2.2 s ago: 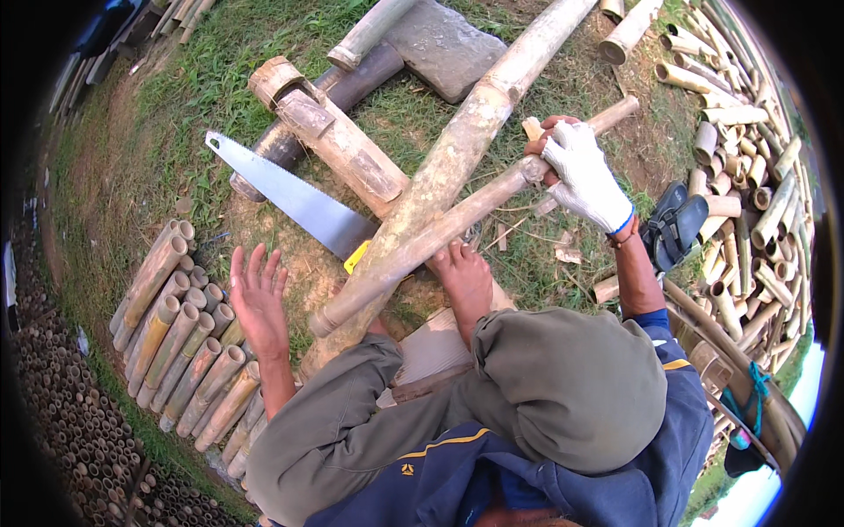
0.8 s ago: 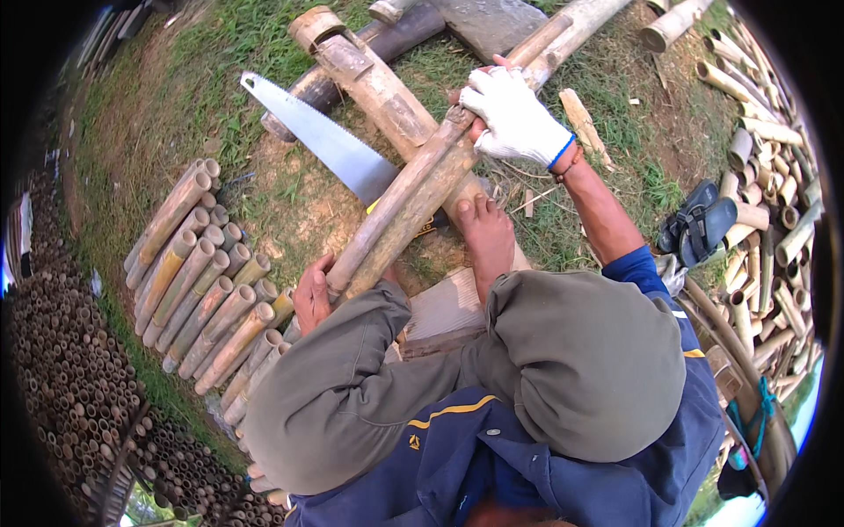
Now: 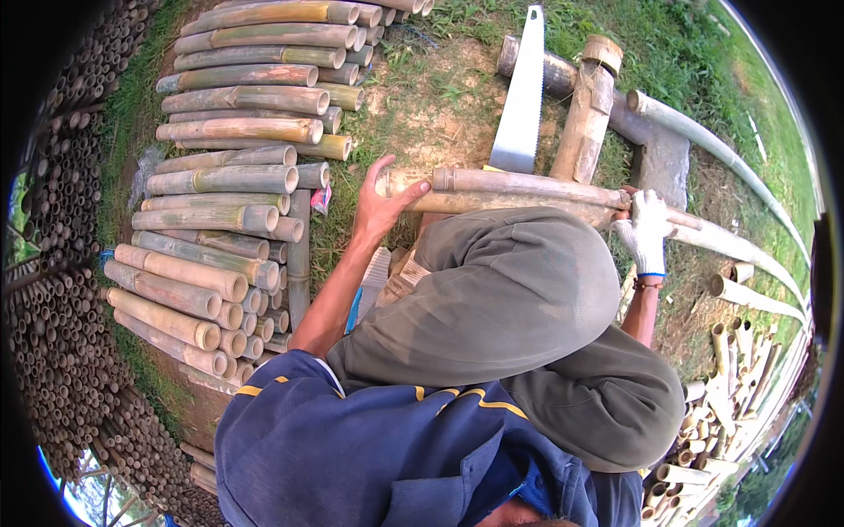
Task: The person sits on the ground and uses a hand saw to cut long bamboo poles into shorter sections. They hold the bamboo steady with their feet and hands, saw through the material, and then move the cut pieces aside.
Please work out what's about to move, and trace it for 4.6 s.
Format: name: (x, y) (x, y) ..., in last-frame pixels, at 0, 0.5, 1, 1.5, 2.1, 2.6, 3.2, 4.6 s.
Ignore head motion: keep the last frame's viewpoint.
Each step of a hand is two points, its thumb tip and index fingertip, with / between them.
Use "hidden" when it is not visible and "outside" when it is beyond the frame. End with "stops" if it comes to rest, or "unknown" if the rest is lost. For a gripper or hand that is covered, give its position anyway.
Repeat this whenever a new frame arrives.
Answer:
long thick bamboo pole: (587, 215) (629, 166) (634, 138) (645, 124) (653, 134) (653, 133) (666, 142) (660, 155)
thin bamboo measuring stick: (574, 192) (606, 118) (618, 98) (586, 188) (585, 224) (627, 107) (609, 92) (627, 229)
left hand: (429, 189)/(391, 158) (422, 96)/(386, 82) (410, 33)/(386, 36) (394, 24)/(381, 31) (382, 27)/(388, 34) (374, 26)/(386, 30) (387, 27)/(379, 20) (395, 52)/(401, 49)
right hand: (625, 213)/(625, 189) (664, 162)/(665, 141) (664, 144)/(666, 124) (606, 133)/(619, 114) (551, 227)/(560, 217) (607, 121)/(612, 105) (604, 103)/(611, 86) (608, 304)/(620, 302)

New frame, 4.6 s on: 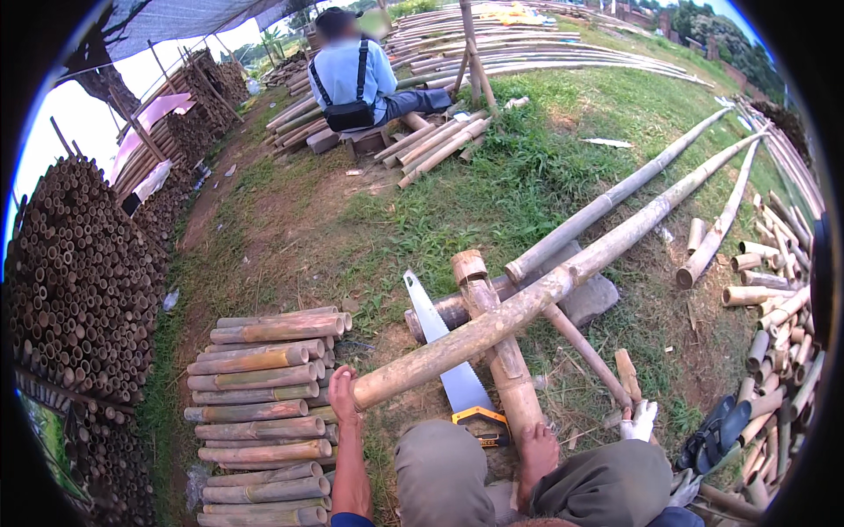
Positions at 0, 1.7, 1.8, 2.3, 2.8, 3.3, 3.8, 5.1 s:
long thick bamboo pole: (554, 286) (574, 254) (574, 257) (573, 257) (539, 273) (529, 275) (532, 276) (537, 274)
thin bamboo measuring stick: (587, 353) (613, 400) (613, 400) (613, 400) (613, 400) (613, 400) (613, 400) hidden
hand saw with yellow and black handle: (462, 382) (476, 416) (502, 411) (591, 459) (439, 389) (426, 389) (441, 420) (448, 434)
left hand: (341, 375)/(344, 370) (364, 329)/(367, 334) (373, 325)/(377, 328) (390, 323)/(389, 330) (377, 321)/(391, 324) (409, 356)/(392, 320) (403, 365)/(389, 333) (401, 364)/(386, 337)
right hand: (625, 408)/(632, 397) (509, 461)/(493, 453) (556, 449)/(541, 432) (668, 524)/(686, 485) (463, 454)/(475, 424) (444, 450)/(455, 418) (467, 480)/(474, 445) (464, 485)/(475, 453)

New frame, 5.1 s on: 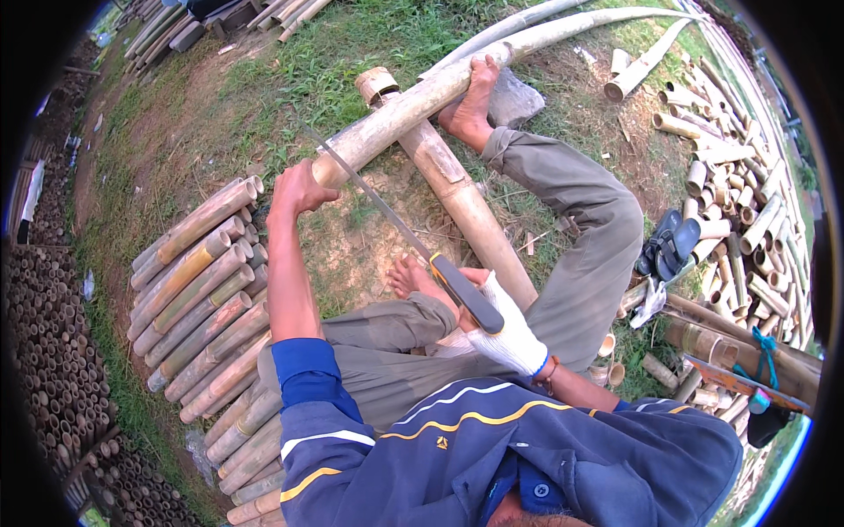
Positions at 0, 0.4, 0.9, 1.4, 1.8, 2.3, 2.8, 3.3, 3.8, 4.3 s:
hand saw with yellow and black handle: (415, 245) (394, 211) (342, 151) (338, 144) (420, 244) (397, 223) (332, 140) (327, 129) (388, 209) (429, 245)
right hand: (451, 304)/(450, 263) (439, 281)/(440, 242) (382, 220)/(384, 182) (377, 216)/(380, 177) (474, 323)/(472, 281) (455, 301)/(452, 262) (366, 200)/(368, 165) (363, 185)/(367, 151) (436, 273)/(435, 232) (484, 326)/(480, 289)

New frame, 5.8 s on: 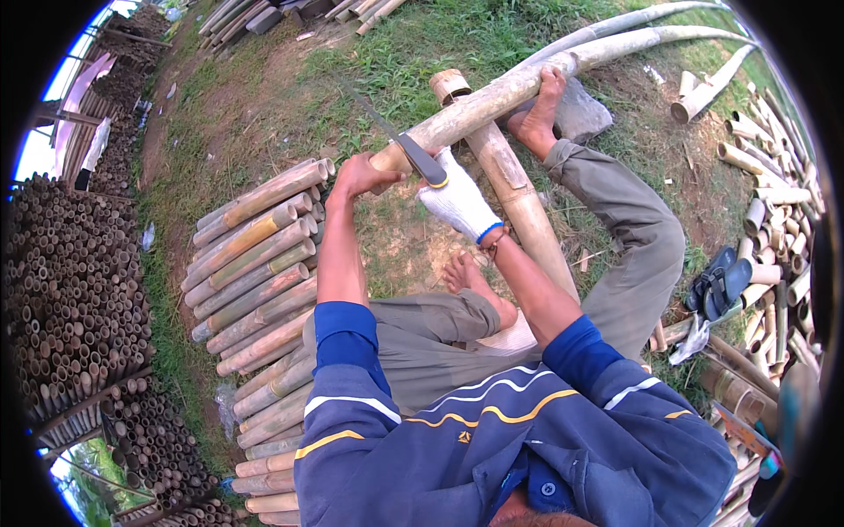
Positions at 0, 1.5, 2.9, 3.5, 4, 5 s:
hand saw with yellow and black handle: (394, 136) (446, 193) (392, 140) (473, 224) (436, 192) (395, 140)
right hand: (421, 197)/(427, 165) (469, 268)/(471, 230) (419, 185)/(425, 156) (518, 311)/(528, 272) (469, 252)/(472, 219) (427, 197)/(434, 165)

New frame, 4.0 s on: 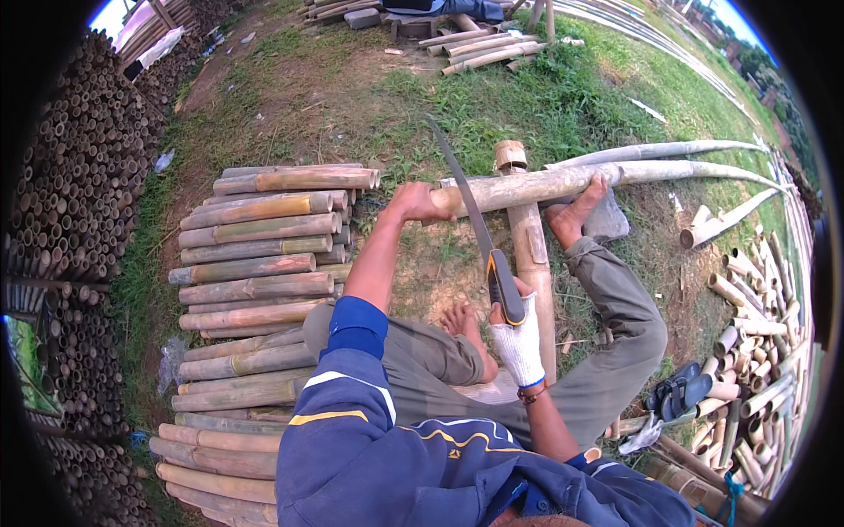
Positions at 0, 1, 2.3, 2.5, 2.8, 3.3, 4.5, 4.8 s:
hand saw with yellow and black handle: (483, 237) (469, 178) (454, 160) (472, 236) (489, 250) (495, 317) (491, 291) (474, 206)
right hand: (491, 300)/(504, 272) (476, 238)/(491, 214) (456, 213)/(471, 186) (485, 311)/(497, 279) (486, 313)/(500, 282) (508, 392)/(520, 360) (509, 366)/(519, 338) (481, 279)/(491, 247)

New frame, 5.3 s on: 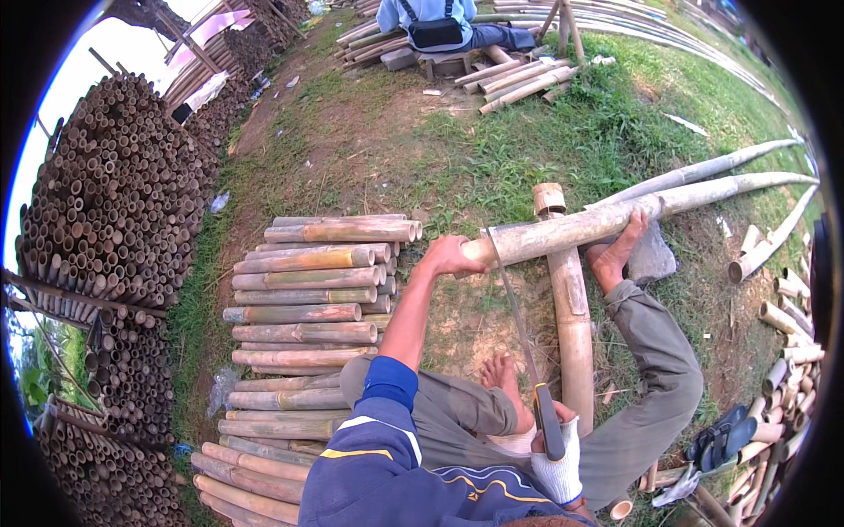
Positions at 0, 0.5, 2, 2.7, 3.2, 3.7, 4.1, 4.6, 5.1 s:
hand saw with yellow and black handle: (527, 349) (517, 300) (496, 242) (503, 252) (505, 328) (524, 357) (496, 251) (505, 267) (523, 350)
right hand: (534, 425)/(548, 394) (517, 379)/(533, 351) (491, 283)/(508, 249) (496, 298)/(512, 270) (528, 391)/(547, 358) (525, 426)/(543, 391) (497, 300)/(512, 272) (515, 319)/(526, 290) (533, 418)/(548, 382)

